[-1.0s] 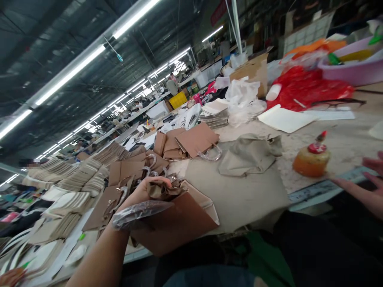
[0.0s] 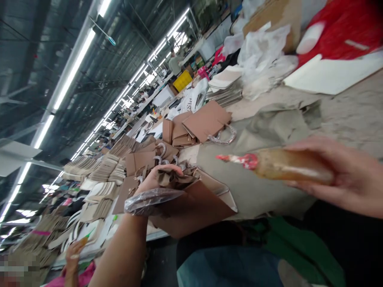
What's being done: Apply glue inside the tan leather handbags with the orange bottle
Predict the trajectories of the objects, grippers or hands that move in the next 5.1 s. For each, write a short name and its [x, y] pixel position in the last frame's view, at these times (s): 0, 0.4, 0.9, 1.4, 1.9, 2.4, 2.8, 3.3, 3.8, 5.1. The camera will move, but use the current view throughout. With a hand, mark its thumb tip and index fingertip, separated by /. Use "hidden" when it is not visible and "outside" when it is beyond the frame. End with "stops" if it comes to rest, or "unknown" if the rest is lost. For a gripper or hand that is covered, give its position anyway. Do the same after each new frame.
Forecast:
orange glue bottle with red nozzle: [284, 165] [253, 171] [244, 171] [243, 170] [244, 170] [247, 169] [252, 173] [245, 174] [252, 177] [254, 181]
tan leather handbag with wrapped handles: [189, 203] [189, 201] [193, 200] stops
right hand: [299, 179]/[289, 151] [279, 175]/[251, 170] [260, 175]/[243, 174] [260, 176]/[245, 173] [260, 173]/[242, 171] [263, 170]/[244, 168] [270, 175]/[247, 174] [273, 175]/[242, 172] [271, 174]/[244, 171] [276, 181]/[248, 176]

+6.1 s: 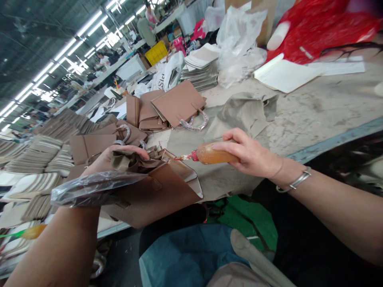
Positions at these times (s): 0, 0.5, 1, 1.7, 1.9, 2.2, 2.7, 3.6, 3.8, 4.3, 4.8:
orange glue bottle with red nozzle: [214, 153] [215, 156] [212, 156] [222, 163] [220, 165] [220, 167] [217, 168] [219, 169] [220, 169] [221, 169] [223, 168]
tan leather handbag with wrapped handles: [154, 188] [156, 188] [156, 188] [156, 187] [157, 187] [156, 187] [156, 188] [163, 199] [168, 205] stops
left hand: [140, 176]/[146, 160] [139, 175]/[146, 160] [140, 175]/[146, 160] [139, 173]/[146, 158] [142, 170]/[148, 157] [142, 171]/[149, 157] [142, 172]/[148, 158] [150, 193]/[156, 184] [150, 205]/[161, 195] [155, 205]/[164, 195] [160, 209]/[166, 197]
right hand: [234, 157]/[214, 149] [234, 159]/[213, 151] [230, 160]/[211, 148] [238, 164]/[216, 159] [239, 166]/[215, 160] [235, 166]/[215, 162] [233, 166]/[213, 162] [229, 172]/[214, 163] [227, 172]/[217, 164] [225, 174]/[218, 163] [227, 172]/[221, 160]

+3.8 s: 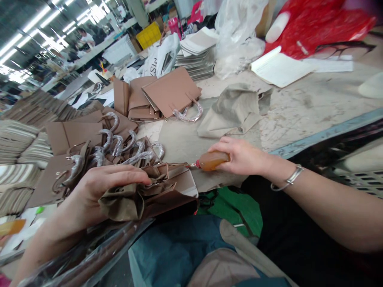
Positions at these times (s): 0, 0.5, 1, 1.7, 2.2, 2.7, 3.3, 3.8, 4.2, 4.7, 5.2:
orange glue bottle with red nozzle: [212, 161] [213, 160] [215, 160] [213, 158] [216, 159] [214, 160] [218, 161] [219, 163] [220, 164] [220, 166] [221, 170]
tan leather handbag with wrapped handles: [157, 195] [159, 195] [159, 196] [161, 198] [162, 198] [161, 192] [162, 190] stops
left hand: [138, 196]/[149, 186] [143, 196]/[153, 185] [148, 200]/[155, 187] [150, 202]/[159, 188] [152, 198]/[161, 190] [151, 186]/[157, 178] [151, 184]/[158, 178] [151, 184]/[158, 178] [149, 184]/[158, 179] [151, 185]/[158, 178] [153, 190]/[157, 179]
right hand: [219, 164]/[209, 155] [217, 165]/[210, 155] [219, 163]/[213, 152] [216, 162]/[210, 152] [221, 162]/[213, 152] [218, 163]/[211, 154] [222, 164]/[215, 157] [222, 165]/[214, 158] [224, 166]/[215, 158] [225, 168]/[217, 160] [224, 171]/[215, 161]

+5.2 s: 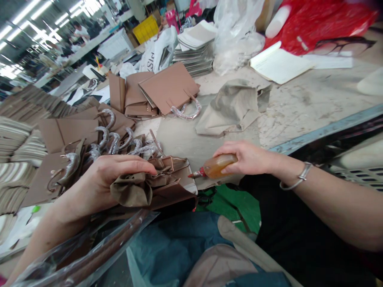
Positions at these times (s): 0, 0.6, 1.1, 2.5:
tan leather handbag with wrapped handles: [160, 187] [162, 191] [165, 199] [150, 197]
left hand: [149, 188]/[154, 176] [152, 204]/[158, 188] [156, 228]/[165, 206] [146, 227]/[161, 218]

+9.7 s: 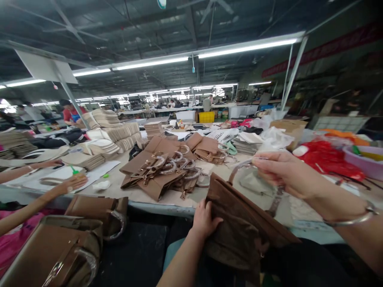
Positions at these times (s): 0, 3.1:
tan leather handbag with wrapped handles: [245, 227] [223, 205]
left hand: [219, 219]/[211, 205] [225, 176]/[228, 179]
right hand: [253, 160]/[258, 167] [251, 195]/[259, 182]

